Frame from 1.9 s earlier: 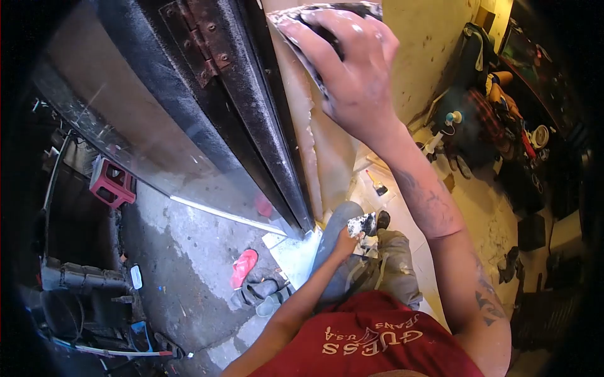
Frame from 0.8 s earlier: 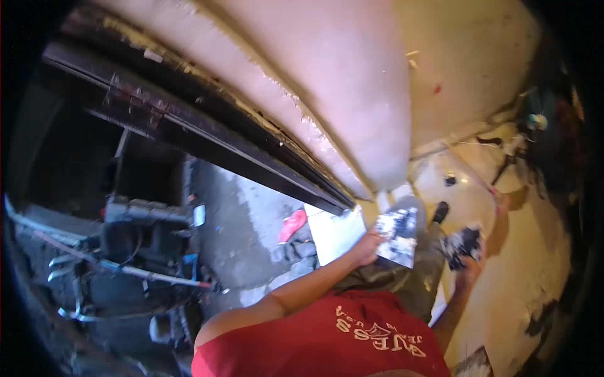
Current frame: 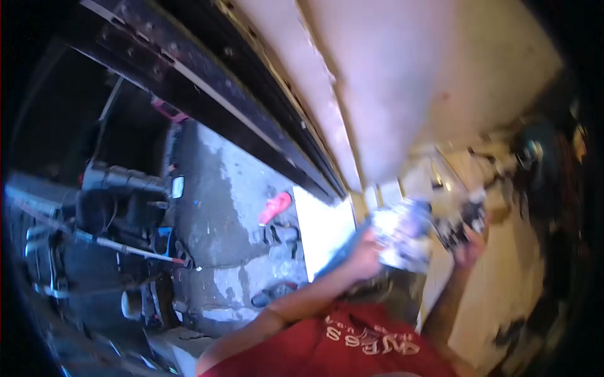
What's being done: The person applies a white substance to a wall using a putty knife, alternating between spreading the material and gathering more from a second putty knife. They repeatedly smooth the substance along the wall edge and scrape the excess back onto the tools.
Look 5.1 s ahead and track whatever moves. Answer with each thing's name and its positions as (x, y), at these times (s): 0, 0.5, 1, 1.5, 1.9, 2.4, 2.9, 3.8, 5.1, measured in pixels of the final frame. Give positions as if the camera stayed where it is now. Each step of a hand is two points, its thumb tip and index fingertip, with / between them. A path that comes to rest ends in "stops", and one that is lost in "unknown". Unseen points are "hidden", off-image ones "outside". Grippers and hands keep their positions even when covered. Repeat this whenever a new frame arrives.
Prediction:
dark wide putty knife: (460, 222) (378, 251) (339, 255) (445, 202) (438, 194) (460, 133) (378, 53) (360, 138) (447, 173)
shiny putty knife with white putty: (402, 236) (313, 234) (284, 242) (349, 250) (375, 241) (373, 239) (373, 239) (370, 240) (370, 231)
left hand: (388, 246)/(391, 223) (305, 244)/(300, 232) (282, 247)/(273, 230) (339, 255)/(339, 241) (370, 240)/(371, 227) (370, 235)/(372, 227) (371, 236)/(372, 228) (369, 237)/(372, 226) (363, 233)/(364, 222)
right hand: (470, 232)/(468, 215) (376, 274)/(398, 235) (345, 265)/(325, 252) (453, 221)/(454, 195) (453, 202)/(444, 188) (443, 151)/(466, 131) (338, 76)/(350, 23) (350, 115)/(346, 92) (434, 186)/(443, 172)

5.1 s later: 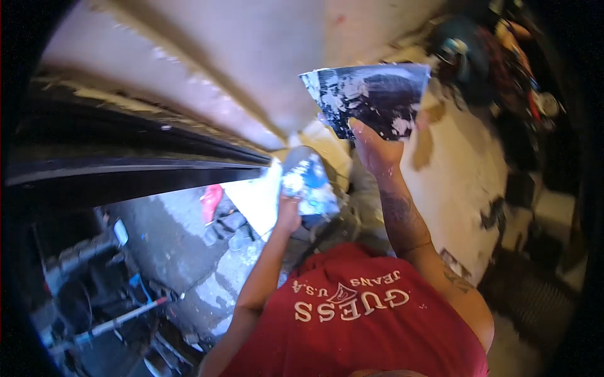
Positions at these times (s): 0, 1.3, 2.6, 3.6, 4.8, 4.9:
dark wide putty knife: (368, 100) (383, 211) (353, 206) hidden (237, 90) (223, 83)
shiny putty knife with white putty: (308, 186) (322, 179) (322, 176) (307, 175) (306, 213) (307, 211)
left hand: (301, 192)/(297, 180) (326, 185)/(316, 168) (321, 178)/(322, 167) (303, 178)/(298, 164) (304, 217)/(301, 206) (306, 217)/(303, 205)
right hand: (357, 122)/(362, 100) (385, 219)/(383, 199) (375, 211)/(355, 196) (349, 221)/(337, 214) (233, 127)/(203, 119) (222, 124)/(192, 118)

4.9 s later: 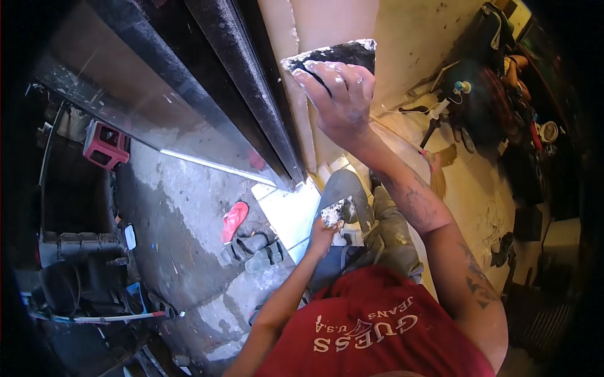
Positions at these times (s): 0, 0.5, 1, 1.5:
right hand: (318, 93)/(306, 77) (309, 97)/(294, 85) (323, 99)/(315, 83) (303, 98)/(296, 91)

